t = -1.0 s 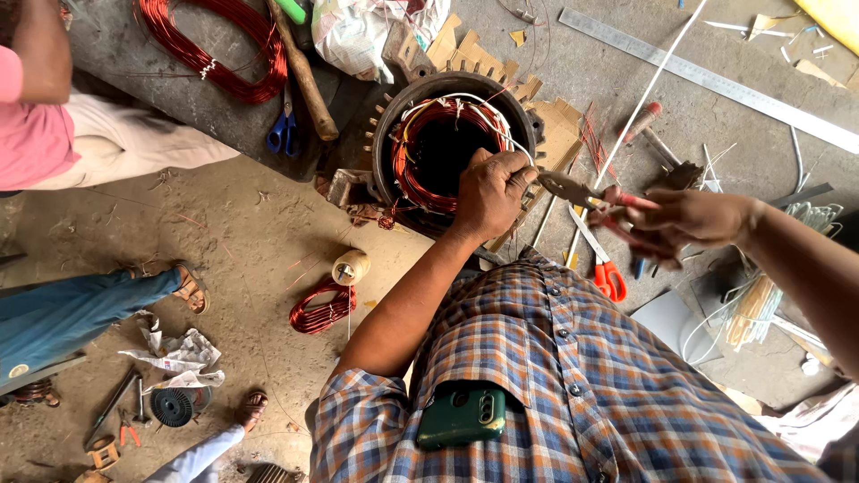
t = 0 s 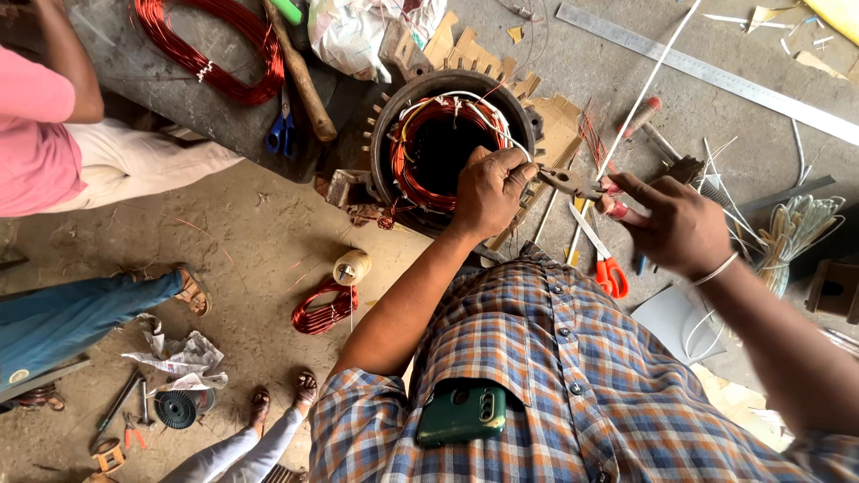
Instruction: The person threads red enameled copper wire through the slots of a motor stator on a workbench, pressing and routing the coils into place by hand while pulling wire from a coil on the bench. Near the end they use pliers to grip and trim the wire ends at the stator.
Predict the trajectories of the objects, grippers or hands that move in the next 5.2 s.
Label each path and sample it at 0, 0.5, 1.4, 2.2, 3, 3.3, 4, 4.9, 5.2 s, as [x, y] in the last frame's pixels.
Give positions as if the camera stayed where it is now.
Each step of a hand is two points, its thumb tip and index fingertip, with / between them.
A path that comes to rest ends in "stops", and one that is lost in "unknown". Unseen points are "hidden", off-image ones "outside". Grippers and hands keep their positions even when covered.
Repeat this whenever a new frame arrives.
red-handled pliers: [599, 197] [620, 193] [600, 213] [611, 192] [626, 199] [609, 198] [614, 229] [612, 207] [622, 263]
right hand: [614, 220]/[614, 181] [640, 220]/[639, 168] [633, 227]/[607, 230] [629, 204]/[646, 171] [638, 215]/[659, 177] [638, 209]/[641, 176] [636, 248]/[622, 243] [631, 240]/[626, 198] [648, 277]/[649, 300]

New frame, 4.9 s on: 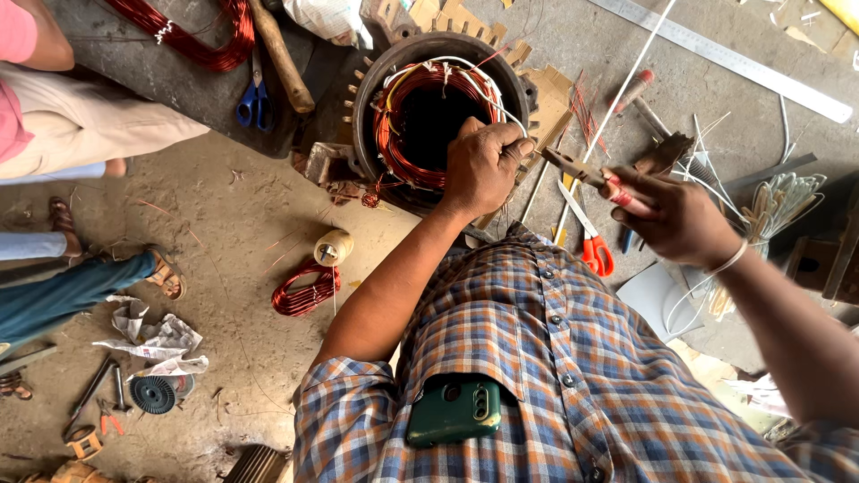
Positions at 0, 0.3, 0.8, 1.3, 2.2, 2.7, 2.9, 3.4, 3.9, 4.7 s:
red-handled pliers: [601, 184] [608, 240] [609, 166] [605, 170] [605, 162] [611, 174] [626, 162] [606, 160] [588, 192] [613, 197]
left hand: [534, 144]/[524, 144] [536, 140]/[525, 144] [533, 141]/[524, 139] [537, 133]/[526, 140] [538, 130]/[529, 132] [537, 131]/[530, 127] [536, 132]/[526, 127] [533, 128]/[522, 133] [531, 133]/[520, 135] outside
right hand: [620, 217]/[616, 174] [634, 254]/[634, 277] [618, 186]/[638, 138] [628, 194]/[630, 150] [623, 186]/[626, 142] [620, 213]/[597, 186] [629, 184]/[651, 136] [627, 170]/[636, 139] [612, 221]/[594, 210] [620, 238]/[660, 203]

